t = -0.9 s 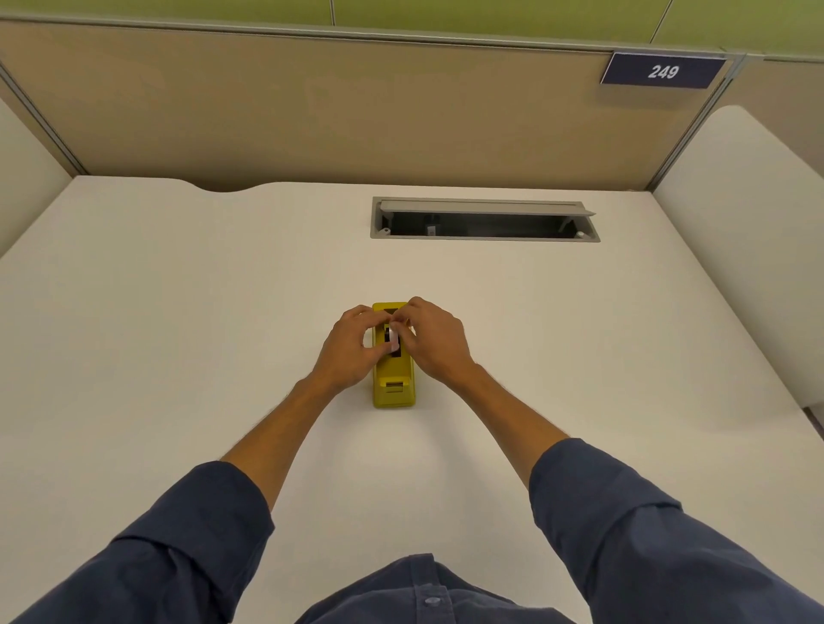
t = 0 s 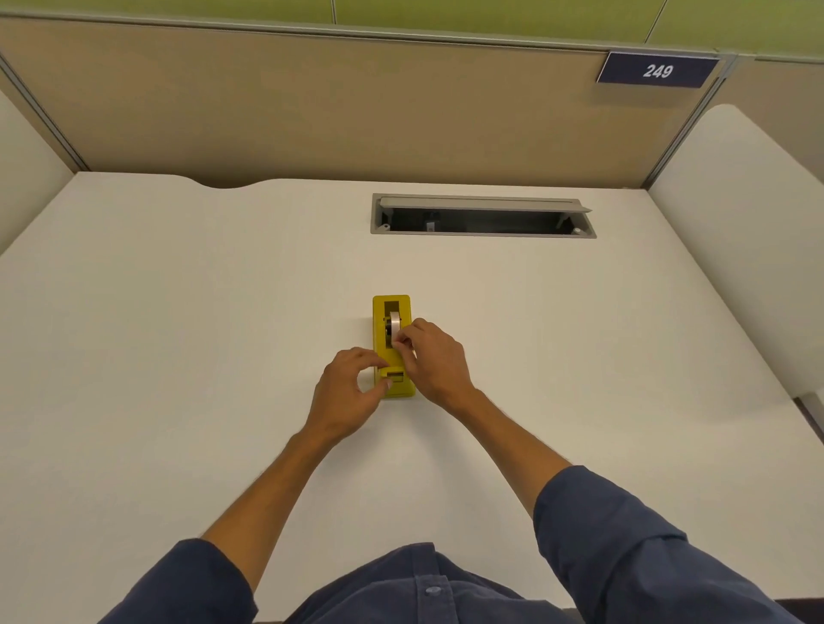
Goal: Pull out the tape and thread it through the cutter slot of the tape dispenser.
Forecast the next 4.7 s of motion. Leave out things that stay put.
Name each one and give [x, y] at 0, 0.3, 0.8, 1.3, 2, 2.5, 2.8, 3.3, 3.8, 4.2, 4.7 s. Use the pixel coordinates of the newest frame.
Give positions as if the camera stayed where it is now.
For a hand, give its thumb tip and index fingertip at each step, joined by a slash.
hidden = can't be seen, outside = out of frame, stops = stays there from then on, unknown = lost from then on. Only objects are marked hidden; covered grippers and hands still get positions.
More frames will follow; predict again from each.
right hand: [398, 340]/[398, 340] [400, 348]/[400, 347] [398, 368]/[398, 367] [397, 382]/[398, 378] [397, 394]/[398, 384] [399, 399]/[396, 384] [401, 397]/[402, 385] [394, 356]/[397, 362] [396, 349]/[393, 361] [395, 344]/[394, 353] [393, 351]/[395, 366]

